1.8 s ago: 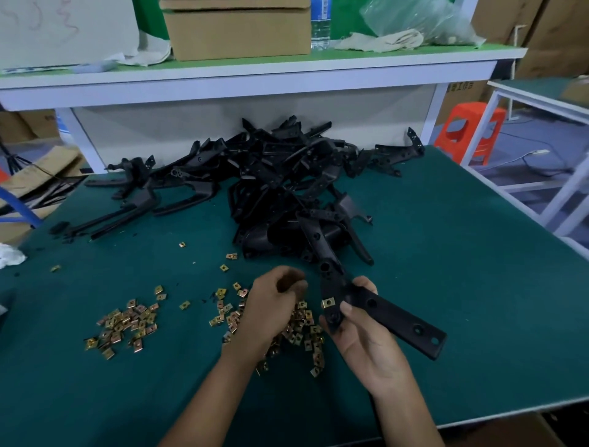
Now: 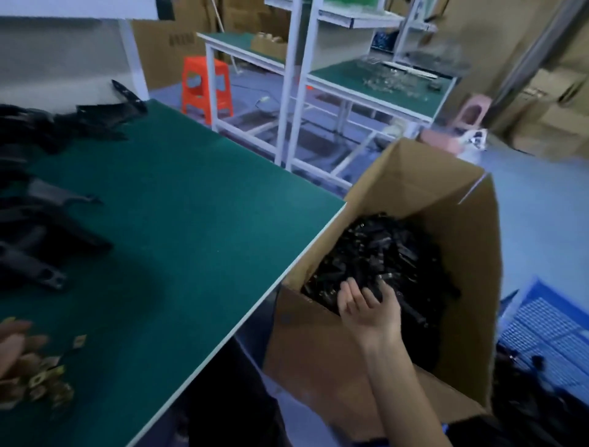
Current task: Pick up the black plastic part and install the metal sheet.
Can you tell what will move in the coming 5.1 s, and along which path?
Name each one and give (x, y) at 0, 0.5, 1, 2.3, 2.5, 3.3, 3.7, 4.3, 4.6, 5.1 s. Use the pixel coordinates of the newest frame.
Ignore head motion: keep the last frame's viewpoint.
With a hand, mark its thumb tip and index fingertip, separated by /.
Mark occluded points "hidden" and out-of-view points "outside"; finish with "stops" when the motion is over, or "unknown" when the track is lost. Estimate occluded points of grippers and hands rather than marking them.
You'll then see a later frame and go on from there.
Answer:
black plastic angled bracket: (23, 263) (20, 251) outside (145, 283) (139, 285) (133, 285) (152, 277) (143, 279) stops
small brass metal clip: hidden hidden hidden (16, 325) (9, 329) (20, 333) (59, 298) (43, 317) stops
right hand: (371, 279)/(357, 282) (1, 292)/(37, 245) outside (54, 300)/(69, 279) (38, 311)/(62, 283) (26, 321)/(46, 289) (66, 291)/(80, 271) (52, 304)/(65, 279) stops

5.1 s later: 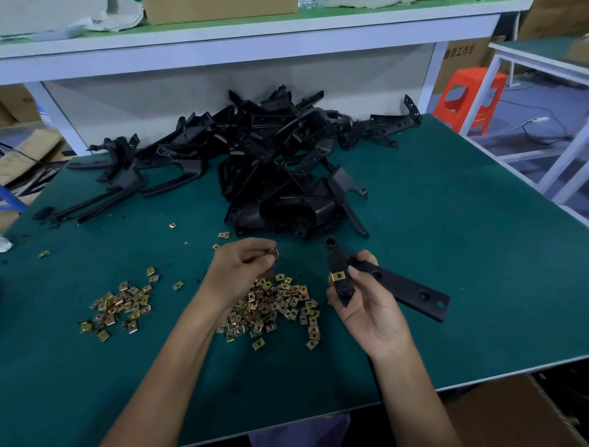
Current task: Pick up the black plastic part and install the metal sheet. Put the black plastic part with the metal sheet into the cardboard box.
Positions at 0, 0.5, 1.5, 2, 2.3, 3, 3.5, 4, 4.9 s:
black plastic angled bracket: (382, 277) (384, 277) (379, 279) (377, 279) (377, 280) (433, 307) hidden hidden hidden
black plastic angled bracket: (343, 198) (343, 198) (343, 198) (343, 198) (343, 198) (343, 198) (343, 198) (366, 183) (408, 281)
small brass metal clip: (338, 276) (341, 274) (331, 286) (327, 286) (326, 286) (375, 309) hidden hidden hidden
small brass metal clip: hidden hidden (315, 262) (310, 258) (314, 258) (374, 277) hidden hidden hidden
left hand: (272, 258)/(275, 245) (310, 288)/(305, 280) (313, 264)/(316, 253) (313, 262)/(309, 255) (314, 264)/(309, 256) (327, 284)/(335, 275) (310, 285)/(323, 278) (254, 284)/(269, 281) (338, 297)/(335, 290)
right hand: (345, 271)/(359, 256) (347, 270)/(360, 256) (340, 278)/(353, 257) (336, 279)/(352, 256) (335, 279)/(350, 257) (390, 298)/(402, 263) (501, 295)/(509, 286) (395, 207)/(387, 194) (438, 260)/(402, 256)

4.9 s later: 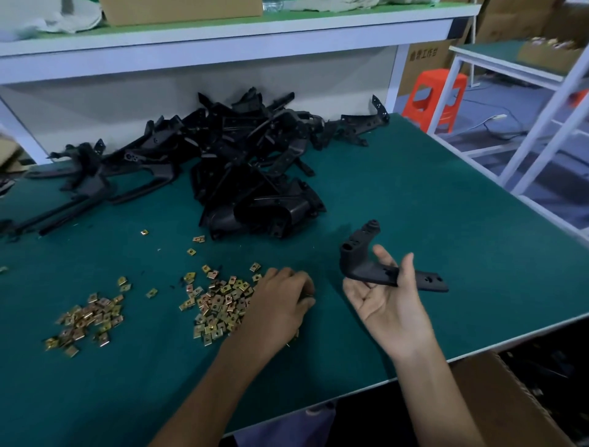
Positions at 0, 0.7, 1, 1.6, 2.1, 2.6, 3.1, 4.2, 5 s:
black plastic angled bracket: (377, 272) (351, 277) (352, 274) (346, 271) (354, 270) (342, 270) (336, 273) (322, 277) hidden
small brass metal clip: hidden (294, 272) (296, 276) (304, 279) (316, 270) (302, 291) (296, 297) (290, 311) hidden
left hand: (314, 293)/(311, 286) (288, 272)/(296, 271) (291, 277)/(299, 270) (292, 273)/(299, 269) (289, 311)/(286, 307) (280, 278)/(296, 278) (283, 277)/(300, 270) (284, 277)/(284, 261) (278, 285)/(289, 279)
right hand: (405, 250)/(372, 249) (323, 274)/(319, 258) (324, 275)/(317, 259) (318, 270)/(316, 259) (327, 269)/(323, 259) (315, 272)/(306, 263) (306, 276)/(295, 268) (298, 288)/(292, 281) (523, 332)/(519, 322)

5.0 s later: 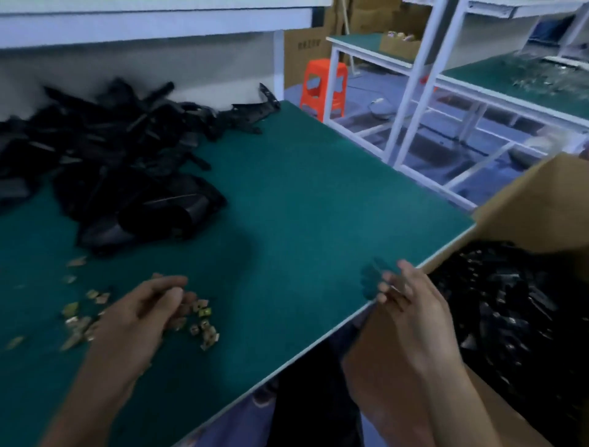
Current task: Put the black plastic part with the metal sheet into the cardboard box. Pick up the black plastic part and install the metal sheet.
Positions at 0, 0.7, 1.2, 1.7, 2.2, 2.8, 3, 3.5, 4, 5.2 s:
black plastic angled bracket: (170, 203) (200, 176) (276, 244) (238, 257) (162, 307) (183, 305) (166, 326) (154, 342) (200, 262) (235, 274)
small brass metal clip: hidden hidden (169, 288) (135, 282) (140, 278) (130, 294) (129, 297) (113, 301) (65, 306) (160, 319)
left hand: (174, 290)/(184, 281) (146, 312)/(158, 303) (161, 282)/(164, 281) (125, 284)/(139, 273) (128, 279)/(135, 274) (123, 300)/(136, 285) (121, 302)/(137, 289) (105, 305)/(121, 291) (63, 311)/(57, 306) (167, 330)/(171, 316)
right hand: (394, 273)/(391, 265) (222, 181)/(229, 169) (250, 234)/(231, 233) (187, 260)/(196, 276) (144, 289)/(126, 284) (151, 303)/(135, 298) (159, 303)/(134, 296) (135, 311)/(119, 306) (178, 268)/(163, 261) (149, 293)/(176, 260)

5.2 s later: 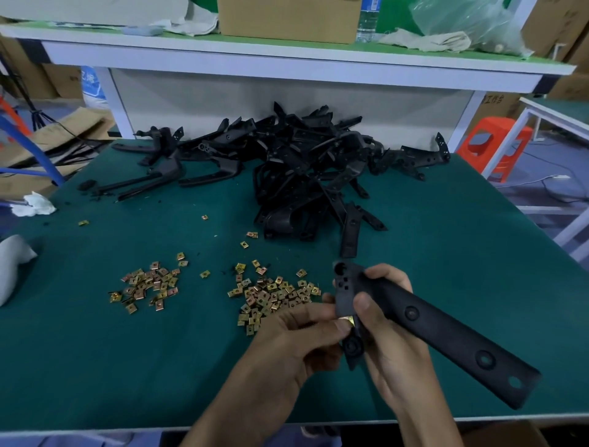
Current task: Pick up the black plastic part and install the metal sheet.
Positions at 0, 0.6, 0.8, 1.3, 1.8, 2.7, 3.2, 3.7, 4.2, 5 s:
black plastic angled bracket: (414, 315) (429, 321) (425, 320) (419, 319) (360, 324) (368, 341) (371, 315) (407, 287) (413, 302) (417, 308)
small brass metal clip: (348, 322) (376, 314) (373, 316) (368, 319) hidden hidden hidden (346, 302) (353, 320) (355, 324)
small brass metal clip: hidden hidden hidden hidden (324, 267) (317, 277) (328, 274) (309, 281) (330, 280) (334, 281)
left hand: (354, 334)/(354, 323) (312, 262)/(313, 260) (321, 290)/(321, 280) (307, 274)/(313, 278) (318, 265)/(320, 257) (314, 276)/(321, 274) (286, 283)/(299, 282) (305, 285)/(309, 274) (336, 286)/(323, 267) (338, 293)/(327, 269)
right hand: (356, 298)/(365, 277) (387, 295)/(386, 289) (386, 296)/(384, 290) (378, 298)/(380, 291) (322, 283)/(318, 263) (314, 285)/(318, 279) (325, 283)/(332, 280) (360, 257)/(347, 255) (364, 263)/(354, 255) (368, 267)/(352, 259)

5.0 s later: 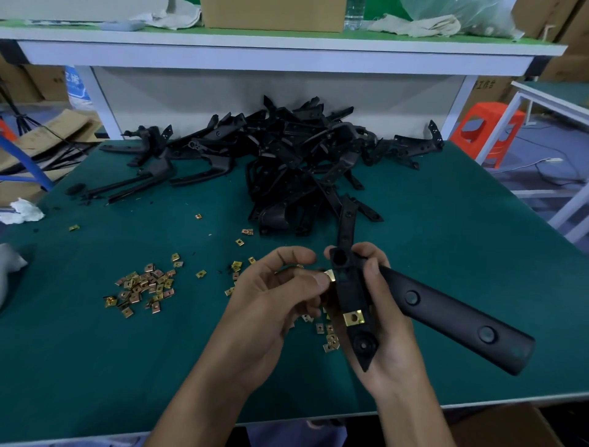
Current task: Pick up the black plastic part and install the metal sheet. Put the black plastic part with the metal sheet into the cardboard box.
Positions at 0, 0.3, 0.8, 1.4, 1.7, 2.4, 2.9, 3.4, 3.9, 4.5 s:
black plastic angled bracket: (415, 299) (412, 298) (451, 380) hidden hidden hidden hidden hidden hidden hidden
black plastic angled bracket: (347, 222) (347, 222) (347, 222) (347, 222) (347, 223) (425, 216) (412, 267) (409, 269) (431, 278) (487, 329)
small brass metal clip: (353, 318) (350, 321) (382, 402) hidden hidden hidden hidden hidden hidden hidden
small brass metal clip: (329, 276) (325, 279) (369, 359) hidden hidden hidden hidden hidden hidden hidden
small brass metal clip: hidden hidden hidden hidden hidden (336, 262) (333, 295) (347, 296) (368, 302) hidden
left hand: (334, 287)/(323, 263) (327, 293)/(321, 265) (354, 349)/(357, 311) (318, 310)/(330, 301) (327, 285)/(328, 285) (329, 253)/(332, 271) (329, 289)/(341, 296) (340, 299)/(352, 293) (366, 309)/(376, 310) (432, 325)/(414, 355)
right hand: (363, 260)/(348, 253) (355, 269)/(344, 258) (405, 347)/(396, 323) (468, 294)/(468, 285) (351, 224)/(344, 201) (416, 215)/(428, 203) (384, 269)/(412, 245) (373, 269)/(399, 256) (388, 282)/(428, 258) (439, 299)/(455, 272)

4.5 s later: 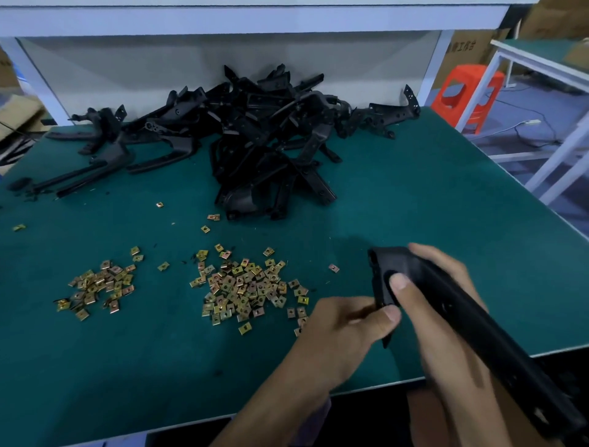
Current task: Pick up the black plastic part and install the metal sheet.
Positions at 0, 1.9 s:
black plastic angled bracket: (451, 304) (367, 329)
left hand: (397, 304)/(382, 335) (317, 279)/(326, 269)
right hand: (404, 276)/(419, 246) (334, 284)/(352, 259)

